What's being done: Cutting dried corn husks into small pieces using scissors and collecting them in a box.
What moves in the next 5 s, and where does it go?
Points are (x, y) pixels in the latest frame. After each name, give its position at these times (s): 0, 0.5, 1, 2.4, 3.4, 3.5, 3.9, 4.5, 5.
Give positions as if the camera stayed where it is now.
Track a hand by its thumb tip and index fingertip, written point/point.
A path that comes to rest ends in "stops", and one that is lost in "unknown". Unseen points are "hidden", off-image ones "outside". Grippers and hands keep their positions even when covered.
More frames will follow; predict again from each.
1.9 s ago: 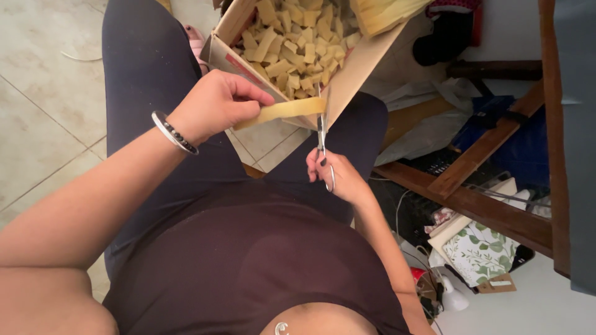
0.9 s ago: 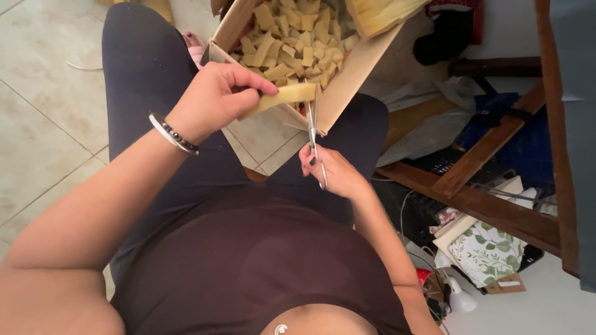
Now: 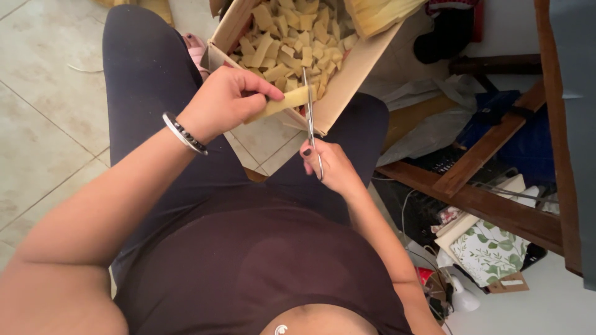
metal scissors: (310, 128) (307, 129) (305, 130) (310, 129) (337, 128) (355, 129) (381, 144) (336, 134) (320, 119)
large ridged yellow sheet: (380, 15) (380, 15) (380, 15) (380, 15) (380, 15) (380, 15) outside outside outside
narrow yellow strip: (279, 103) (283, 102) (286, 101) (296, 88) hidden hidden hidden hidden hidden
left hand: (258, 104)/(281, 97) (269, 99)/(289, 98) (281, 93)/(296, 92) (280, 91)/(285, 80) (299, 63)/(301, 47) (333, 49)/(330, 29) (389, 8)/(376, 8) (364, 78)/(330, 38) (332, 84)/(293, 41)
right hand: (304, 144)/(305, 163) (301, 146)/(303, 163) (297, 148)/(299, 163) (300, 151)/(297, 158) (327, 158)/(321, 163) (357, 151)/(329, 159) (365, 160)/(351, 168) (316, 140)/(324, 135) (295, 138)/(296, 148)

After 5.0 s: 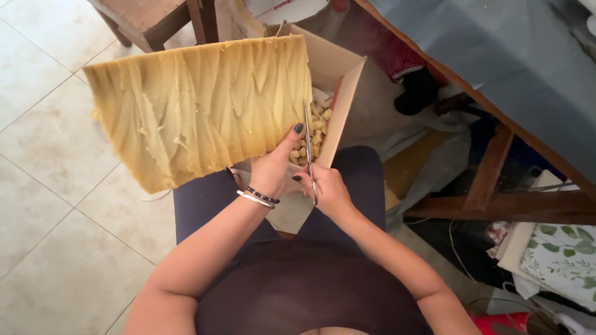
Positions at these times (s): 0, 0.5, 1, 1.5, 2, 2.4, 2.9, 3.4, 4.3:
metal scissors: (309, 156) (318, 151) (315, 150) (325, 145) (335, 160) (315, 162) (312, 158) (313, 144) (355, 152)
large ridged yellow sheet: (203, 107) (222, 114) (219, 114) (274, 97) (251, 136) (246, 163) (243, 163) (247, 135) (322, 78)
narrow yellow strip: hidden hidden hidden hidden hidden hidden (332, 157) (325, 150) (304, 60)
left hand: (301, 125)/(274, 114) (312, 133)/(305, 142) (313, 143)/(291, 123) (298, 159)/(299, 156) (311, 97)/(294, 85) (294, 125)/(283, 120) (295, 133)/(283, 133) (303, 129)/(296, 95) (282, 71)/(281, 74)
right hand: (295, 173)/(301, 184) (302, 160)/(308, 163) (301, 163)/(305, 168) (311, 164)/(323, 170) (322, 180)/(334, 178) (306, 183)/(319, 189) (305, 183)/(307, 188) (324, 173)/(307, 177) (349, 169)/(346, 176)

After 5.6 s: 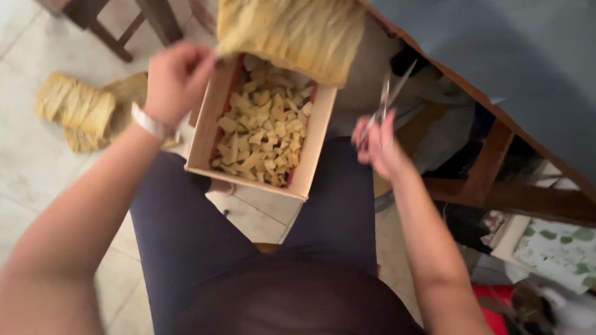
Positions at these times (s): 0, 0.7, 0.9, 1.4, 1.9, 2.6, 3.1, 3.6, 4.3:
metal scissors: (383, 107) (288, 194) (285, 205) (280, 201) (289, 202) (283, 206) (282, 197) (280, 205) (281, 199)
narrow yellow strip: (222, 51) (226, 208) (221, 206) (227, 198) (224, 191) (230, 187) (240, 187) (249, 187) (252, 186)
left hand: (212, 55)/(211, 68) (199, 222)/(210, 216) (203, 215)/(206, 212) (204, 207)/(213, 204) (205, 201)/(209, 199) (214, 196)/(218, 194) (226, 193)/(228, 192) (234, 190)/(239, 189) (242, 195)/(251, 191)
right hand: (396, 113)/(362, 135) (285, 224)/(292, 225) (284, 234)/(299, 237) (282, 227)/(297, 235) (293, 224)/(297, 233) (287, 230)/(294, 237) (281, 222)/(299, 235) (283, 229)/(289, 236) (279, 227)/(287, 231)

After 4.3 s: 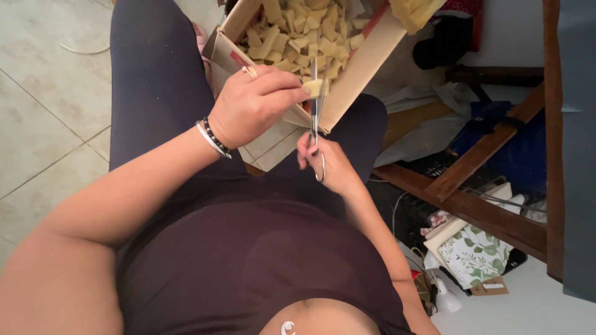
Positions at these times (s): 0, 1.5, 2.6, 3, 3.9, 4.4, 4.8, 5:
metal scissors: (315, 121) (312, 125) (315, 132) (311, 131) (325, 119) (387, 142) (396, 140) (374, 131)
large ridged yellow sheet: (415, 12) (415, 12) (415, 12) (415, 12) (415, 12) outside outside outside
left hand: (298, 94)/(304, 95) (295, 99)/(298, 83) (295, 82)/(311, 81) (303, 85)/(300, 74) (296, 67)/(294, 62) outside outside (350, 36)/(347, 18)
right hand: (308, 148)/(300, 158) (308, 149)/(302, 159) (312, 153)/(306, 164) (307, 156)/(306, 163) (315, 144)/(318, 157) (393, 159)/(348, 155) (385, 150)/(365, 152) (355, 144)/(360, 139)

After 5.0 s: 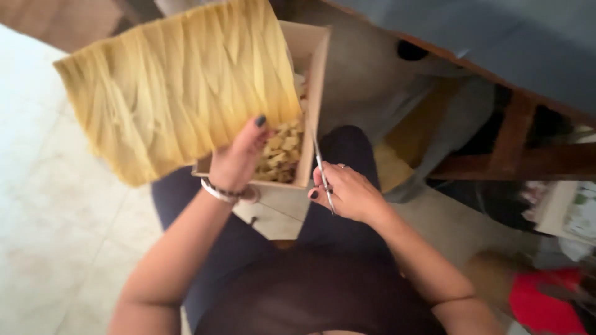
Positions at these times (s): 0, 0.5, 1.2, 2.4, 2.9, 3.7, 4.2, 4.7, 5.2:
metal scissors: (322, 172) (271, 180) (283, 182) (280, 171) (289, 180) (275, 182) (261, 187) (371, 179) (374, 169)
large ridged yellow sheet: (182, 91) (116, 183) (148, 174) (163, 185) (181, 192) (169, 162) (119, 158) (280, 51) (302, 72)
narrow yellow strip: hidden hidden hidden hidden hidden (295, 175) (281, 149) (281, 149) (284, 143)
left hand: (264, 123)/(254, 115) (238, 180)/(230, 174) (253, 184)/(236, 172) (250, 203)/(231, 184) (245, 213)/(229, 189) (213, 212)/(209, 195) (168, 207)/(166, 191) (305, 65)/(309, 77) (284, 160)/(270, 148)
right hand: (307, 193)/(319, 184) (264, 212)/(284, 203) (269, 206)/(285, 199) (267, 202)/(290, 204) (274, 203)/(286, 195) (278, 194)/(289, 221) (279, 180)/(275, 214) (387, 195)/(357, 211) (375, 186)/(353, 198)

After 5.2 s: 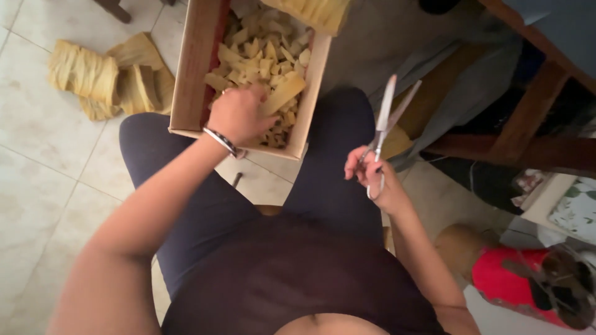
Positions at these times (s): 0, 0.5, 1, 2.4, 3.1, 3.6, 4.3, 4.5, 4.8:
metal scissors: (379, 141) (324, 161) (276, 151) (273, 164) (272, 161) (276, 165) (270, 170) (272, 157) (274, 164)
narrow yellow strip: (277, 98) (249, 108) (228, 149) (227, 144) (231, 141) (226, 138) (228, 139) (230, 140) (224, 137)
left hand: (276, 118)/(261, 102) (226, 122)/(229, 97) (228, 172)/(216, 159) (197, 147)/(213, 134) (233, 161)/(224, 150) (218, 152)/(215, 142) (223, 147)/(223, 139) (228, 152)/(225, 146) (215, 143)/(217, 133)
right hand: (378, 163)/(349, 170) (315, 189)/(323, 193) (269, 177)/(281, 183) (269, 194)/(293, 191) (265, 186)/(279, 187) (271, 189)/(288, 193) (263, 189)/(280, 195) (269, 182)/(287, 191) (273, 188)/(288, 194)

